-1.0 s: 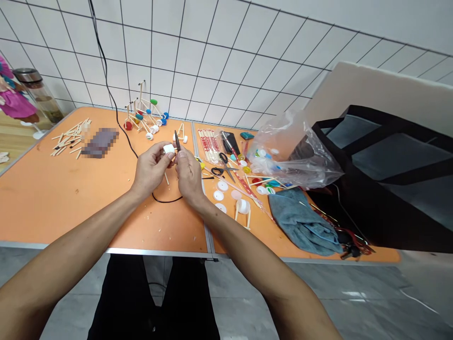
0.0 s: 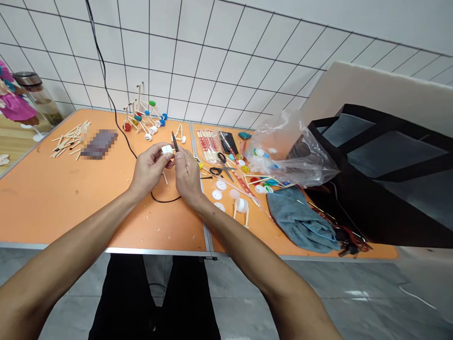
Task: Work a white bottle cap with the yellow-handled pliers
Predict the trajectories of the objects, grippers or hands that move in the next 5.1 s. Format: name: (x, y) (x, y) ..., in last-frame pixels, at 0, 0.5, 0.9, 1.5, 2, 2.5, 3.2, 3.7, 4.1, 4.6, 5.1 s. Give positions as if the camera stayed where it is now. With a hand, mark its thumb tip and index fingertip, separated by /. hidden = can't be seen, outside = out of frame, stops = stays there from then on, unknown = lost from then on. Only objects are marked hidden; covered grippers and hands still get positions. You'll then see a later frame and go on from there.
yellow-handled pliers: (176, 147) (176, 148) (176, 148) (176, 148) (176, 148) (176, 148) (176, 148) (176, 148) (176, 148) (178, 147) (187, 150)
right hand: (176, 148)/(161, 146) (176, 150)/(161, 145) (176, 150)/(161, 144) (176, 150)/(161, 144) (176, 151)/(160, 146) (176, 150)/(160, 145) (176, 150)/(161, 146) (175, 151)/(160, 148) (175, 151)/(160, 148) (175, 149)/(165, 148) (175, 149)/(174, 150)

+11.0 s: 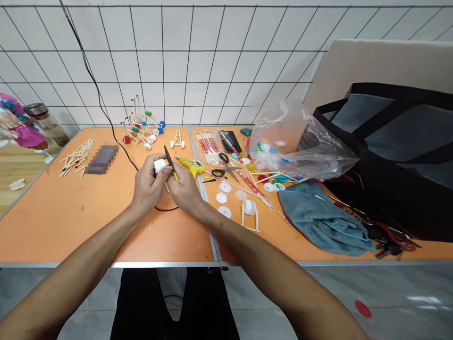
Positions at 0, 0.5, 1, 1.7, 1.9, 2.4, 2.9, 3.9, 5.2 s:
yellow-handled pliers: (171, 163) (168, 166) (166, 166) (166, 165) (166, 166) (167, 166) (166, 167) stops
left hand: (170, 162)/(166, 159) (161, 160)/(163, 162) (159, 159)/(160, 161) (157, 157)/(160, 161) (159, 156)/(161, 162) (156, 157)/(162, 161) (153, 158)/(160, 164) (155, 159)/(160, 167) (156, 160)/(160, 169)

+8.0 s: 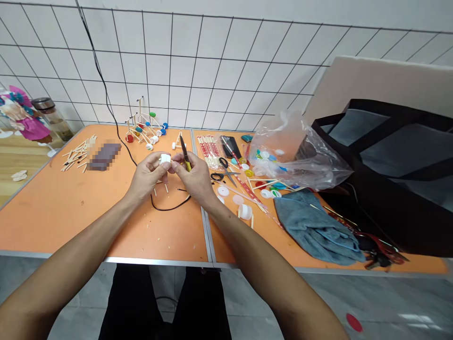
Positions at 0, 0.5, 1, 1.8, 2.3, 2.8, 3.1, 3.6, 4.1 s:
yellow-handled pliers: (186, 156) (186, 155) (182, 158) (177, 163) (177, 163) stops
right hand: (170, 162)/(172, 161) (174, 160)/(174, 162) (168, 164)/(165, 153) (160, 169)/(164, 164) (159, 168)/(163, 163) (162, 169)/(162, 158) (163, 165)/(165, 156) stops

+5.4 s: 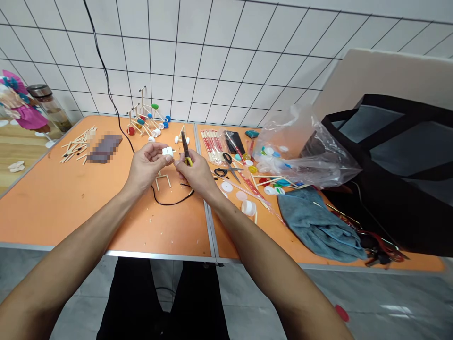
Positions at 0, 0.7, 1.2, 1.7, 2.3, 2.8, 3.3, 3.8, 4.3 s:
yellow-handled pliers: (186, 152) (183, 156) (181, 157) (181, 158) (180, 158) (178, 158) (185, 152) (191, 150) (191, 151)
left hand: (177, 156)/(167, 149) (178, 157)/(170, 149) (179, 156)/(174, 148) (183, 159)/(177, 148) (180, 157)/(175, 151) (181, 155)/(175, 155) (181, 152)/(172, 159) (185, 159)/(175, 153) (184, 158)/(177, 151)
right hand: (172, 160)/(179, 162) (169, 161)/(178, 166) (173, 169)/(177, 167) (172, 169)/(175, 168) (172, 170)/(177, 169) (170, 171)/(175, 169) (172, 158)/(174, 155) (175, 155)/(177, 157) (177, 156)/(178, 158)

